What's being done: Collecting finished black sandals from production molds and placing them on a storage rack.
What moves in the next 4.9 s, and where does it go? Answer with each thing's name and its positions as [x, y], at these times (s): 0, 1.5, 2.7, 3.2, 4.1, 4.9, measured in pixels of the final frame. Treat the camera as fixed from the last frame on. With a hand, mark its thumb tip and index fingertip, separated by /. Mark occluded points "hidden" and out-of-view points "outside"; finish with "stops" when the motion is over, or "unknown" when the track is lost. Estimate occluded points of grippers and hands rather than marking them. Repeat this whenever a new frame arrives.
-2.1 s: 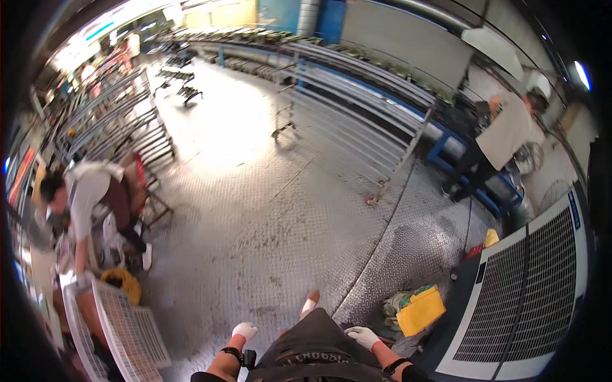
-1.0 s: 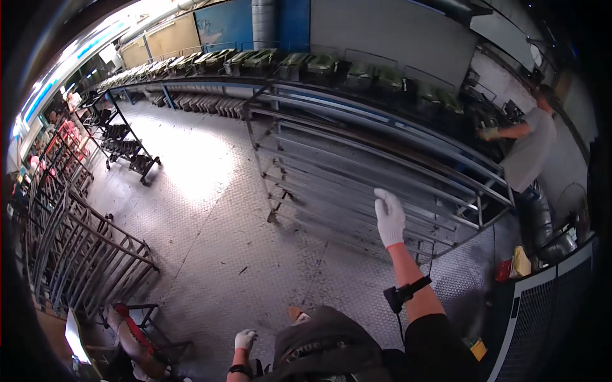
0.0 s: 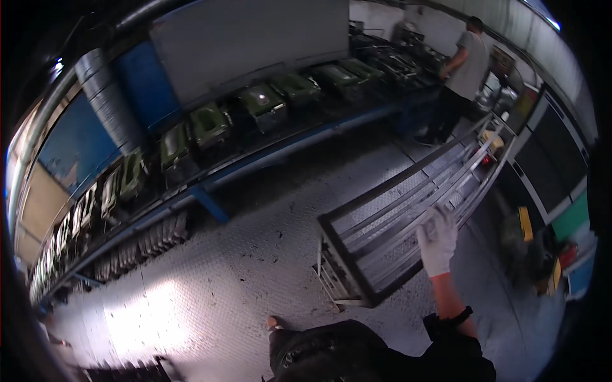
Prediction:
wheeled metal rack: [411, 220] [404, 258] stops
black sandal: hidden [392, 69] [392, 69] [391, 67] [393, 54] [436, 70]
left hand: [274, 368]/[277, 370] [387, 119]/[388, 123] [397, 110]/[396, 111] [379, 86]/[374, 87] [389, 99]/[388, 102] [420, 104]/[421, 108]
right hand: [421, 231]/[428, 213] [459, 117]/[462, 117] [404, 80]/[402, 74] [399, 82]/[396, 74] [397, 62]/[395, 59] [445, 78]/[441, 78]

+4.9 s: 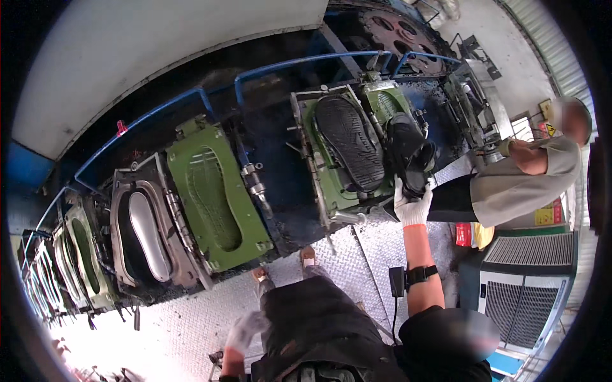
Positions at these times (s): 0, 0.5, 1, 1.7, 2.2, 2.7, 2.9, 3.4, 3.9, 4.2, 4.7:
black sandal: [409, 155] [418, 144] [418, 144] [418, 144] [418, 144] [415, 145] [409, 288] outside hidden hidden hidden
black sandal: [349, 141] [349, 141] [330, 143] [387, 93] [426, 152] [424, 141] [397, 241] outside hidden hidden hidden
silver shoe last: hidden hidden hidden [322, 199] [336, 153] [341, 156] stops
green hinged mold frame: [320, 162] [297, 159] [284, 161] stops
gray hinged mold frame: hidden hidden hidden hidden hidden hidden hidden hidden [436, 132] [436, 132] [418, 132]
left hand: [249, 314]/[259, 311] [287, 247]/[291, 248] [323, 185]/[320, 176] [322, 217]/[321, 208] [321, 180]/[318, 175] [404, 153]/[397, 149] [379, 260]/[363, 264] outside outside [411, 240]/[402, 236] [406, 200]/[408, 199]
right hand: [428, 183]/[415, 174] [394, 208]/[386, 205] [347, 192]/[345, 160] [405, 127]/[399, 112] [426, 187]/[423, 174] [420, 183]/[416, 171] [424, 197]/[406, 194] [404, 246]/[388, 247] [431, 239]/[417, 237] [461, 185]/[456, 182] [457, 149]/[455, 142]

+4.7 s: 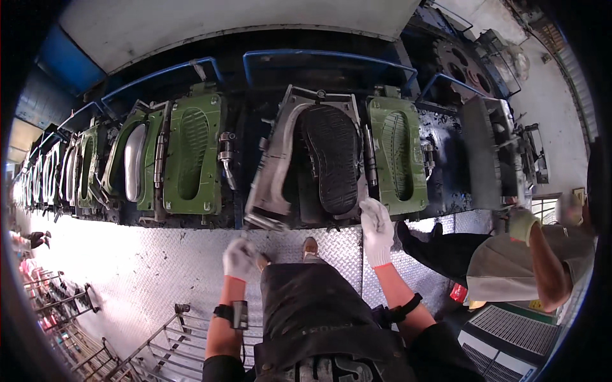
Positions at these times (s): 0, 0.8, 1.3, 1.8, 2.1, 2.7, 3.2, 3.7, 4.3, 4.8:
black sandal: [331, 158] [333, 143] [349, 127] [433, 136] [461, 179] [502, 179] stops
black sandal: hidden [473, 160] [473, 160] [473, 160] [473, 160] [473, 160] [473, 160] [473, 158] [481, 153] [512, 142]
silver shoe last: hidden hidden [309, 208] [328, 156] [328, 160] [335, 157] [335, 157] [335, 157] [335, 157] hidden
gray hinged mold frame: [274, 160] [269, 147] [269, 147] [269, 147] [269, 147] [269, 147] [269, 147] hidden hidden hidden
right hand: [365, 216]/[369, 202] [321, 199]/[334, 166] [336, 177]/[346, 139] [455, 184]/[438, 164] [470, 221]/[458, 204] [505, 204]/[497, 193] [492, 217]/[494, 211] [464, 195]/[472, 173] [472, 183]/[478, 160] [529, 170]/[529, 162]

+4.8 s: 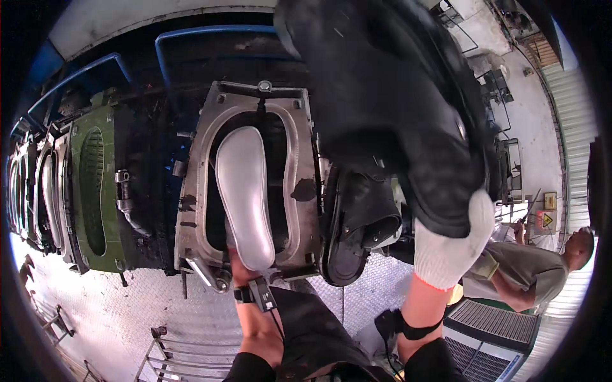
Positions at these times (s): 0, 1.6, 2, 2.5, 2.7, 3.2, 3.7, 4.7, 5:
black sandal: [361, 224] [353, 223] outside hidden hidden hidden hidden hidden hidden
black sandal: [392, 105] [398, 217] outside hidden hidden hidden hidden hidden hidden
black sandal: hidden hidden hidden [450, 181] [450, 181] [450, 181] [449, 183] [439, 170] [447, 165]
silver shoe last: [245, 196] [244, 183] [244, 183] [244, 183] [244, 183] [244, 183] [244, 183] hidden hidden
gray hinged mold frame: hidden hidden hidden [413, 185] [413, 185] [406, 179] [397, 169] stops
left hand: [232, 255]/[243, 241] [364, 221]/[347, 204] outside unknown
right hand: [462, 196]/[468, 163] [387, 287]/[374, 278] [389, 302]/[370, 299] [399, 337]/[380, 334] [440, 300]/[430, 295] [475, 235]/[472, 228] [447, 228]/[459, 201] [439, 216]/[448, 190] [445, 209]/[455, 182]

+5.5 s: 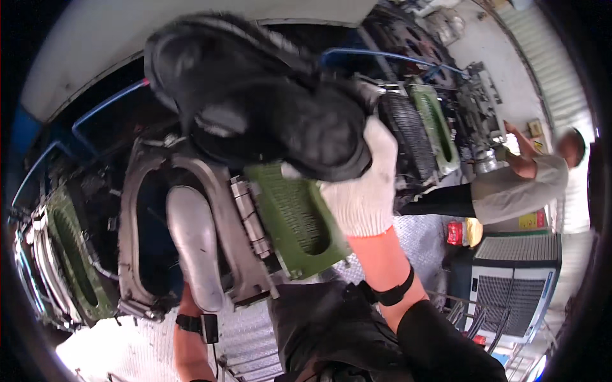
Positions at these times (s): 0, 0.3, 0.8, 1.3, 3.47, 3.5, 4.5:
black sandal: [258, 100] [396, 138] [449, 144] [449, 144] outside outside hidden
black sandal: [409, 138] [409, 138] [409, 138] [404, 127] outside outside hidden
silver shoe last: [195, 246] [197, 228] [189, 230] [189, 230] [189, 230] [189, 230] hidden
left hand: [205, 275]/[204, 259] [169, 265]/[179, 252] [369, 252]/[370, 250] [363, 177]/[363, 170] outside outside [439, 239]/[434, 237]
right hand: [328, 144]/[326, 113] [446, 178]/[426, 168] [449, 185]/[434, 182] [400, 174]/[405, 141] [466, 198]/[453, 201] [465, 200]/[452, 203] [471, 210]/[464, 208]

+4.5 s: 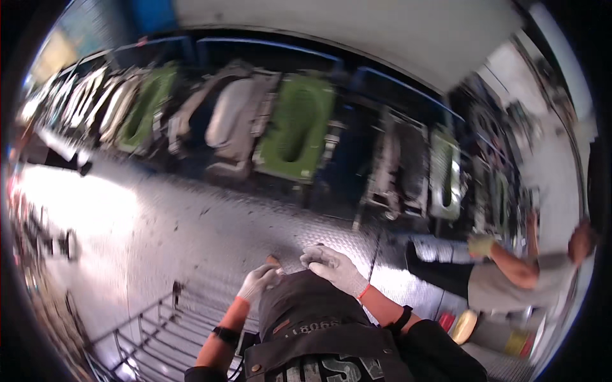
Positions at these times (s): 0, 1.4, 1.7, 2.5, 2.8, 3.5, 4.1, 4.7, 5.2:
black sandal: [413, 167] [418, 154] [418, 152] [446, 142] [476, 142] [501, 221] stops
silver shoe last: hidden hidden hidden [408, 182] [415, 159] [420, 162] stops
left hand: [272, 272]/[276, 268] [375, 159]/[370, 149] [379, 182]/[382, 179] [375, 186]/[377, 187] [364, 184]/[364, 186] [425, 263]/[423, 266] [445, 205]/[442, 203] [453, 211]/[452, 206] [441, 231]/[441, 229]
right hand: [314, 266]/[307, 256] [391, 200]/[410, 175] [391, 193]/[407, 171] [438, 157]/[446, 140] [488, 170]/[483, 160] [500, 245]/[493, 236] [488, 236]/[490, 228] [475, 225]/[484, 208] [489, 216]/[496, 199]

